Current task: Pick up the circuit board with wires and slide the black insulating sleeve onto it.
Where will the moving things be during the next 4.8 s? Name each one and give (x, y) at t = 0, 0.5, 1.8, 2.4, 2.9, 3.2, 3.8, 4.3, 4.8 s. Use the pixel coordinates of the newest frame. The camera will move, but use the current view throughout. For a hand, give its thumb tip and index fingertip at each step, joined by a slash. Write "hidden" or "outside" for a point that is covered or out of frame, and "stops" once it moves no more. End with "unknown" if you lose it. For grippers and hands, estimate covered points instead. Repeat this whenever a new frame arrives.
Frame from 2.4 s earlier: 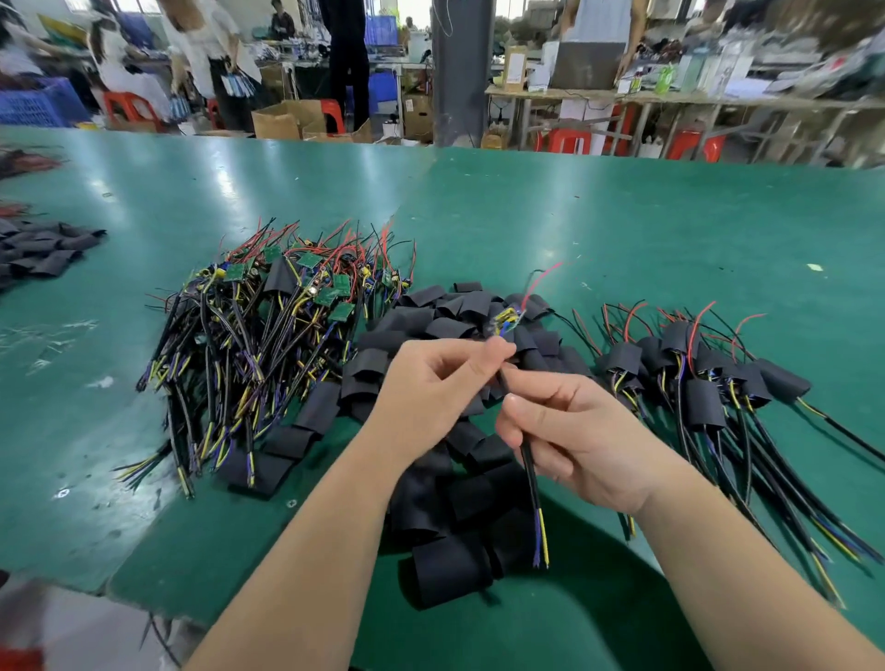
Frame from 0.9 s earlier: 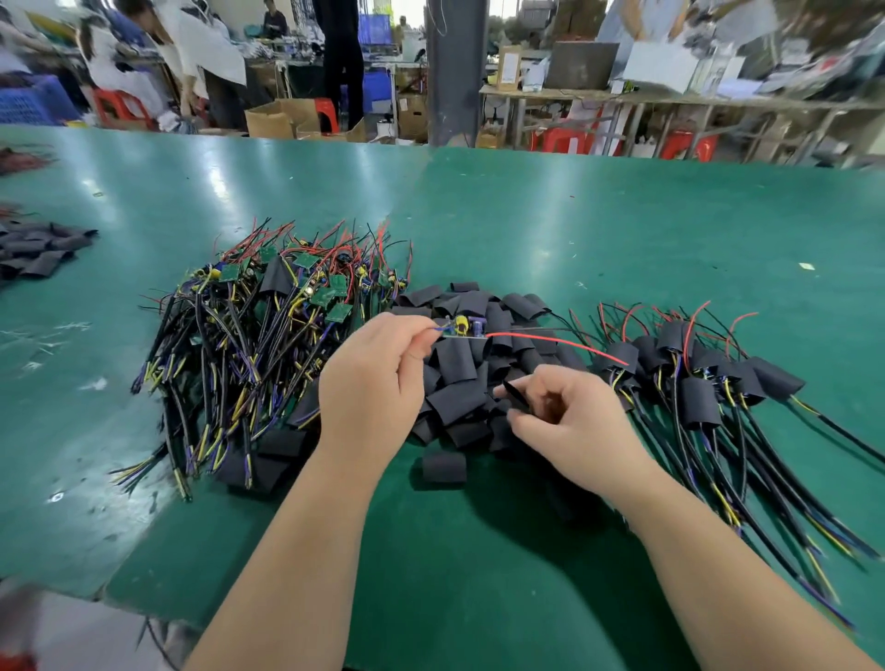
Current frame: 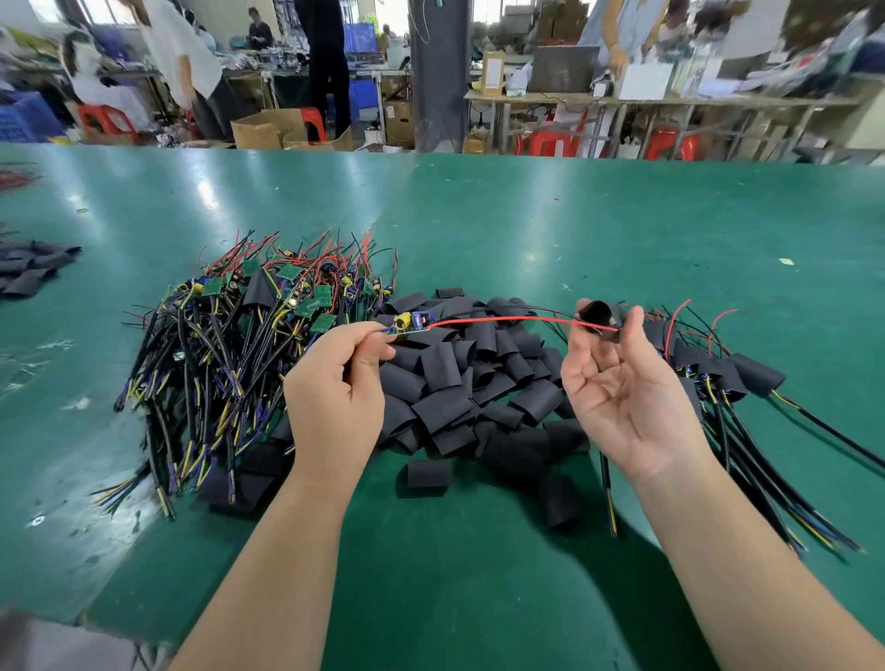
circuit board with wires: (412, 322) (406, 318) (509, 364) (559, 367) (603, 370) (631, 372) stops
black insulating sleeve: (600, 317) (599, 316) (512, 364) (633, 364) (632, 369) stops
circuit board with wires: hidden hidden hidden (321, 322) (338, 282) (475, 338) (491, 369) (443, 348) (434, 346)
left hand: (366, 330)/(383, 327) (359, 329)/(377, 328) (464, 368)/(463, 360) (311, 377)/(317, 360) (294, 327)/(298, 305) (397, 352)/(418, 339) (457, 373)/(457, 368) (398, 370)/(414, 379) (392, 365)/(404, 379)
right hand: (631, 308)/(598, 314) (630, 307)/(586, 305) (510, 364)/(507, 347) (646, 354)/(658, 329) (579, 356)/(563, 346) (496, 401)/(490, 336) (506, 372)/(514, 360) (488, 462)/(479, 412) (485, 457)/(467, 388)

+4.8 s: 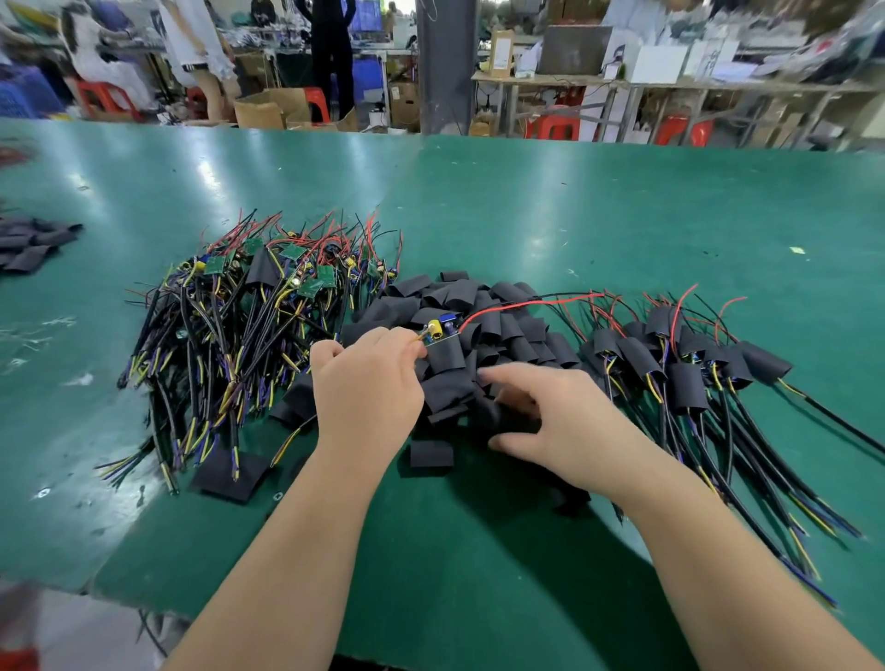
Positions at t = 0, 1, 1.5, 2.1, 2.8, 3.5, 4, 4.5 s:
circuit board with wires: (440, 328) (470, 337) (484, 348) (502, 347) (500, 353) (664, 328) (662, 334) (660, 342)
black insulating sleeve: (498, 415) (571, 313) (529, 336) (518, 344) (503, 353) (663, 327) (662, 333) (661, 340)
left hand: (397, 346)/(409, 360) (429, 347)/(439, 367) (446, 352)/(458, 367) (449, 356)/(463, 373) (470, 366)/(474, 367) (306, 363)/(297, 336) (310, 343)/(316, 348) (380, 318)/(396, 316)
right hand: (489, 439)/(472, 370) (575, 323)/(586, 298) (528, 345)/(531, 331) (528, 341)/(514, 340) (505, 360)/(503, 327) (627, 330)/(646, 289) (596, 342)/(580, 332) (497, 393)/(484, 349)

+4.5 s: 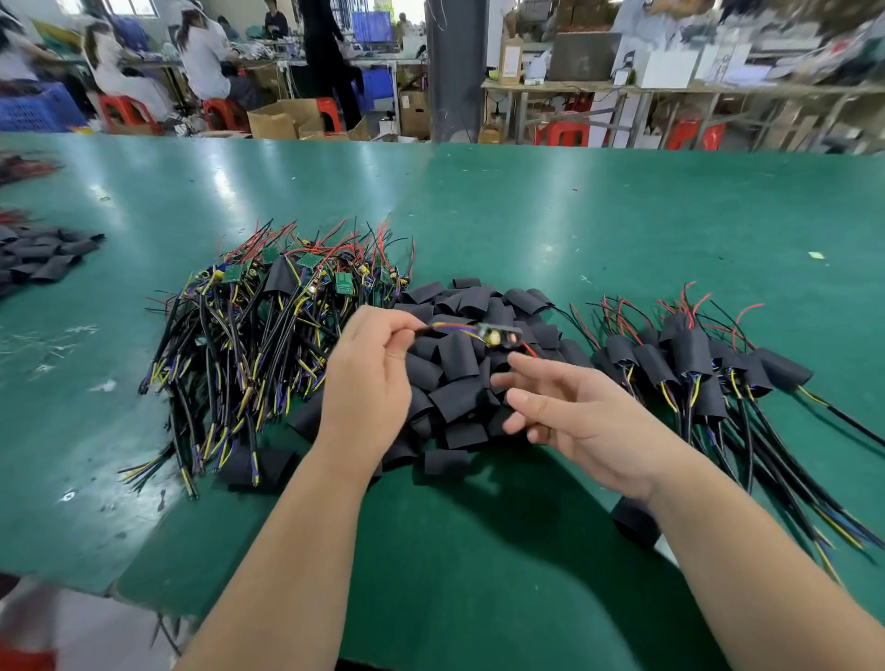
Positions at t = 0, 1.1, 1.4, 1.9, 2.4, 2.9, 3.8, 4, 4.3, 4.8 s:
circuit board with wires: (498, 335) (459, 338) (463, 338) (460, 337) (448, 325) (429, 312) (434, 315) (436, 315) (426, 312) (422, 308)
black insulating sleeve: hidden hidden hidden hidden hidden (642, 321) (522, 384) (527, 385) (571, 342) (609, 315)
left hand: (395, 327)/(410, 325) (429, 351)/(429, 354) (431, 350)/(434, 352) (429, 348)/(434, 349) (418, 339)/(424, 344) (400, 328)/(409, 339) (407, 331)/(417, 339) (408, 330)/(417, 340) (402, 328)/(413, 339) (400, 327)/(415, 332)
right hand: (512, 402)/(498, 358) (554, 394)/(596, 419) (546, 462)/(570, 472) (614, 383)/(625, 395) (555, 394)/(546, 383) (648, 321)/(688, 310) (505, 402)/(512, 371) (499, 399)/(509, 369) (545, 349)/(556, 312) (600, 327)/(604, 302)

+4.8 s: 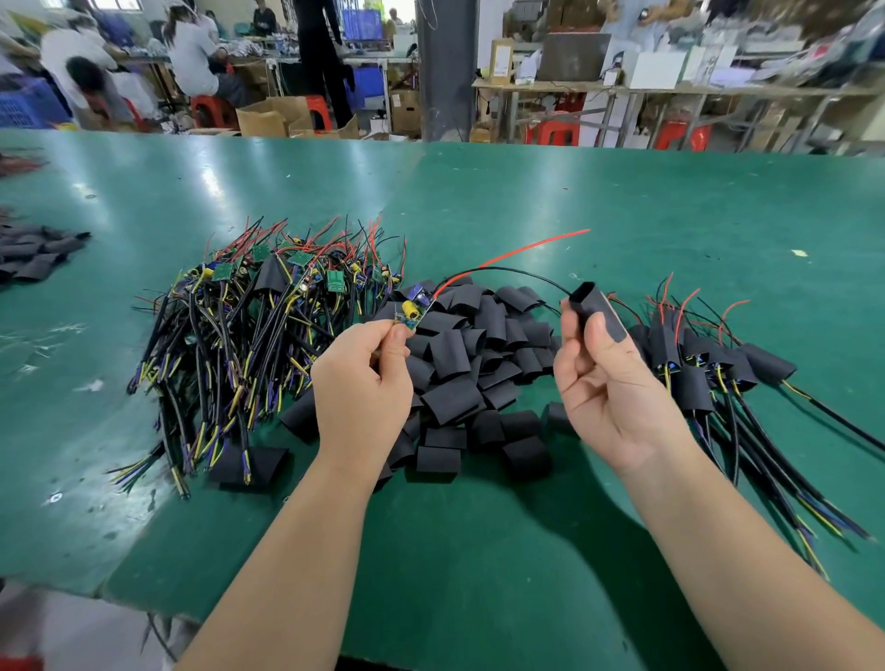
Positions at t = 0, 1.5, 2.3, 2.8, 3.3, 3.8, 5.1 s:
circuit board with wires: (413, 306) (499, 356) (500, 368) (500, 365) (508, 357) (513, 355) (684, 289)
black insulating sleeve: (597, 311) (554, 347) (529, 365) (529, 361) (533, 357) (529, 355) (682, 284)
left hand: (391, 325)/(407, 329) (461, 358)/(464, 363) (464, 363)/(468, 368) (467, 364)/(470, 375) (482, 360)/(480, 346) (475, 357)/(480, 357) (396, 319)/(412, 317)
right hand: (589, 323)/(592, 299) (531, 361)/(519, 341) (503, 391)/(492, 357) (523, 368)/(516, 336) (533, 351)/(516, 341) (537, 338)/(516, 346) (695, 284)/(698, 296)

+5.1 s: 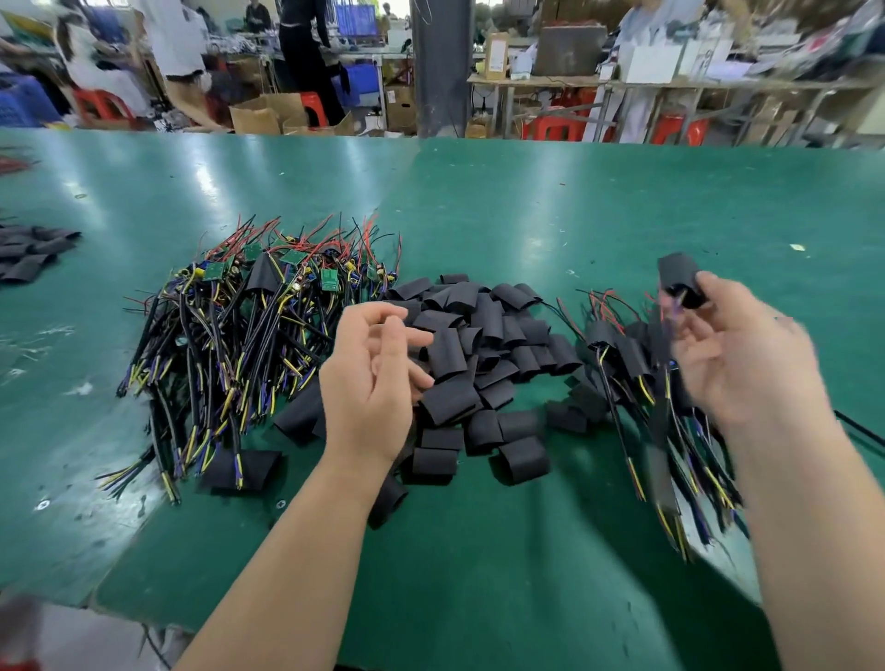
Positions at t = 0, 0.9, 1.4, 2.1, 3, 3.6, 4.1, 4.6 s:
circuit board with wires: (682, 284) (645, 347) stops
black insulating sleeve: (680, 278) (643, 345) stops
circuit board with wires: hidden hidden hidden hidden (540, 334) (506, 358) (485, 348) (480, 346)
left hand: (390, 317)/(406, 314) (351, 360)/(320, 332) (319, 340)/(286, 338) (322, 337)/(314, 355) (445, 345)/(444, 341) (474, 352)/(485, 332) (461, 349)/(463, 349) (456, 345)/(459, 349)
right hand: (693, 278)/(697, 290) (528, 409)/(545, 361) (527, 400)/(544, 357) (536, 373)/(521, 360) (559, 329)/(549, 312) (526, 374)/(534, 347) (510, 416)/(495, 377) (510, 411)/(508, 369)

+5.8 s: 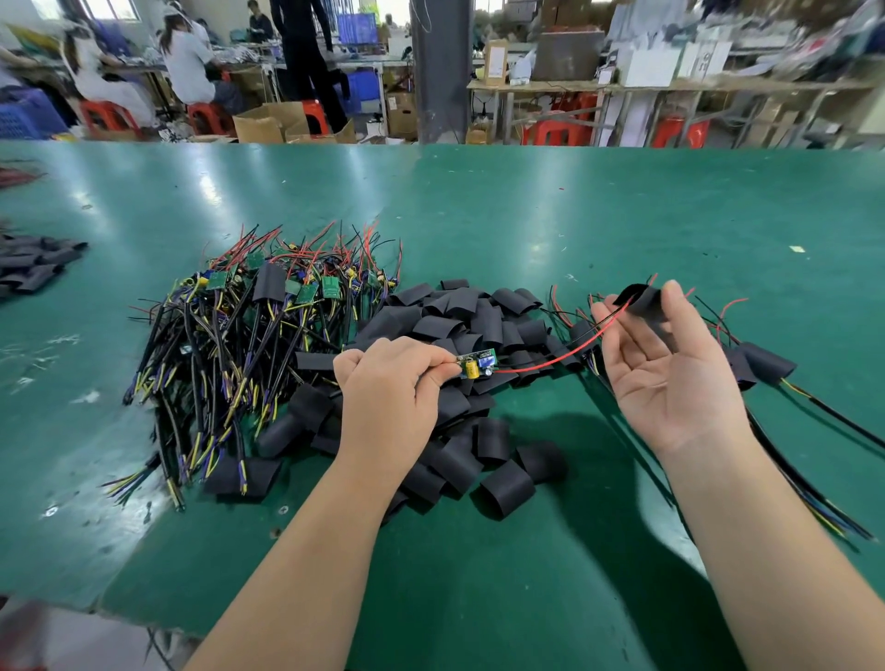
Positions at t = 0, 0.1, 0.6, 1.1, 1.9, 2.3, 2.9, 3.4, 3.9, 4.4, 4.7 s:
circuit board with wires: (477, 364) (478, 363) (482, 357) (484, 362) (508, 370) (685, 278) (639, 345) (654, 337) stops
black insulating sleeve: (643, 303) (643, 303) (536, 347) (532, 354) (515, 369) (689, 275) (639, 343) (653, 335) stops
circuit board with wires: hidden hidden hidden hidden hidden hidden hidden (489, 308) (492, 366) (462, 349) (446, 337)
left hand: (450, 361)/(454, 366) (451, 359)/(453, 367) (457, 354)/(459, 356) (466, 360)/(472, 361) (484, 371)/(468, 353) (332, 373)/(326, 330) (285, 353)/(284, 338) (374, 340)/(398, 328) (463, 373)/(469, 350) (432, 354)/(430, 372) (411, 359)/(419, 361)
right hand: (662, 286)/(643, 300) (659, 286)/(645, 302) (532, 370)/(538, 326) (529, 379)/(526, 345) (500, 383)/(497, 342) (680, 282)/(718, 280) (620, 347)/(618, 324) (502, 378)/(507, 317) (509, 360)/(511, 355) (460, 408)/(455, 361) (438, 431)/(417, 400)

